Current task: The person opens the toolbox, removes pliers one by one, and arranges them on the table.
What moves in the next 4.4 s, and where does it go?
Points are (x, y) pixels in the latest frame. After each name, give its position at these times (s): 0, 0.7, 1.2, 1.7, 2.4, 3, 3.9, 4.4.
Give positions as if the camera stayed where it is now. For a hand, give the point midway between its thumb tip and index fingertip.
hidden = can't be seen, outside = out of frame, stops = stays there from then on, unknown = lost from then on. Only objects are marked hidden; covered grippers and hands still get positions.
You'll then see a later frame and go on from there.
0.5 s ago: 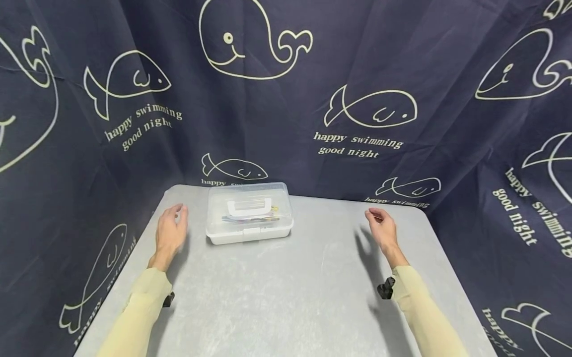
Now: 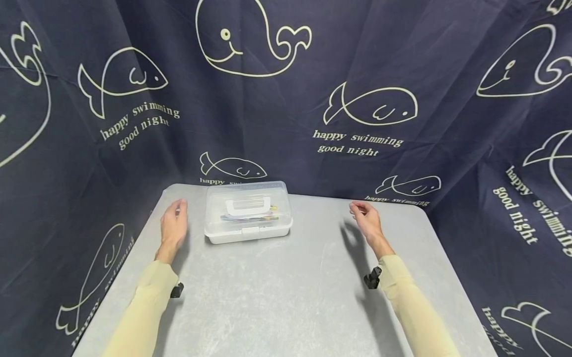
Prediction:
left hand: (186, 200) (192, 199) (197, 199) (201, 203) (202, 204) (203, 203) (208, 203) (209, 203)
right hand: (358, 203) (340, 198) (327, 198) (316, 199) (305, 198) (296, 198) (291, 196) (291, 197)

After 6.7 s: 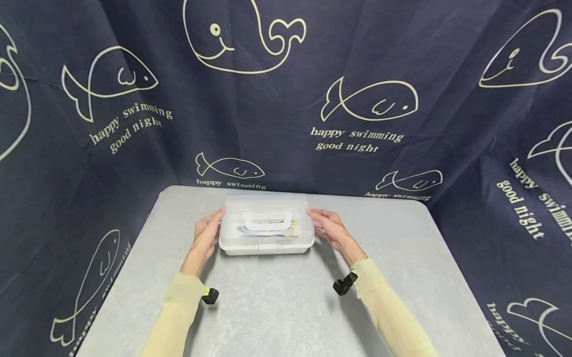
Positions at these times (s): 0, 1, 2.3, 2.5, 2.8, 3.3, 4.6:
white plastic toolbox with clear lid: (266, 224) (275, 234) (283, 244) (286, 246) (288, 248) (291, 250) (293, 254)
left hand: (227, 211) (235, 218) (244, 228) (246, 229) (248, 231) (251, 233) (254, 235)
right hand: (314, 211) (324, 222) (335, 235) (337, 236) (340, 237) (343, 239) (347, 245)

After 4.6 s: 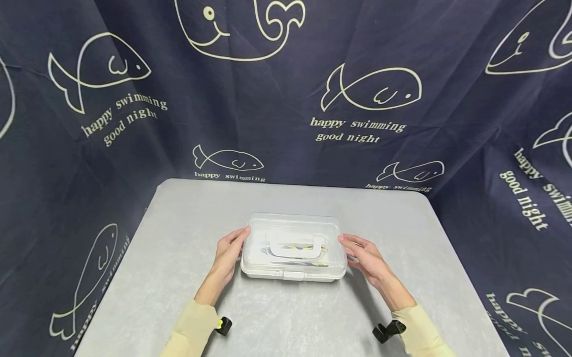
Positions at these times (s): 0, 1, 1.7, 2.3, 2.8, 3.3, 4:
right hand: (347, 238) (351, 244) (349, 242) (355, 260) (352, 268) (347, 279) (322, 281)

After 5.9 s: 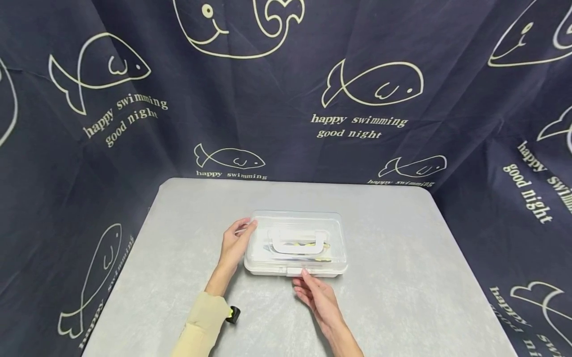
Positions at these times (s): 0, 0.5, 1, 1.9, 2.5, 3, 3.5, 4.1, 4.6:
right hand: (305, 274) (305, 278) (305, 277) (304, 276) (305, 278) (309, 278) (331, 280) (352, 269) (351, 260)

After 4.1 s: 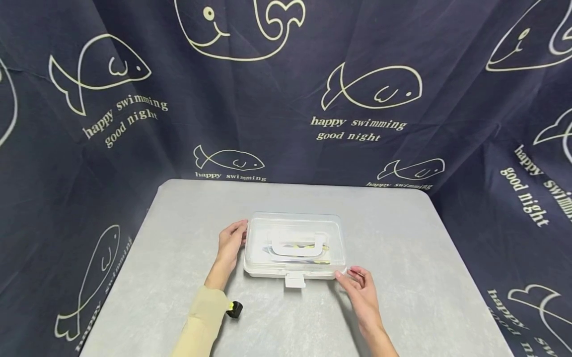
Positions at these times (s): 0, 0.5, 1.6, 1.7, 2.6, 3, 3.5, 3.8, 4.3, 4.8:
right hand: (351, 271) (350, 262) (353, 249) (353, 248) (354, 237) (354, 232) (354, 225) (355, 224) (354, 223) (350, 234)

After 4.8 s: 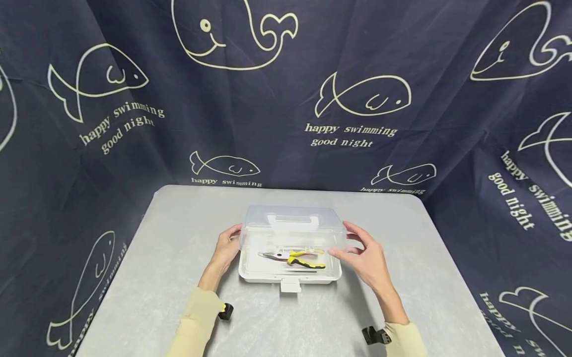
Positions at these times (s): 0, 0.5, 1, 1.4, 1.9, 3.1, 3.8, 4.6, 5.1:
white plastic toolbox with clear lid: (291, 247) (291, 246) (291, 245) (291, 244) (292, 244) (291, 237) (290, 232) stops
right hand: (344, 237) (343, 240) (344, 235) (344, 228) (345, 219) (348, 202) (347, 191) (341, 187) (340, 188)

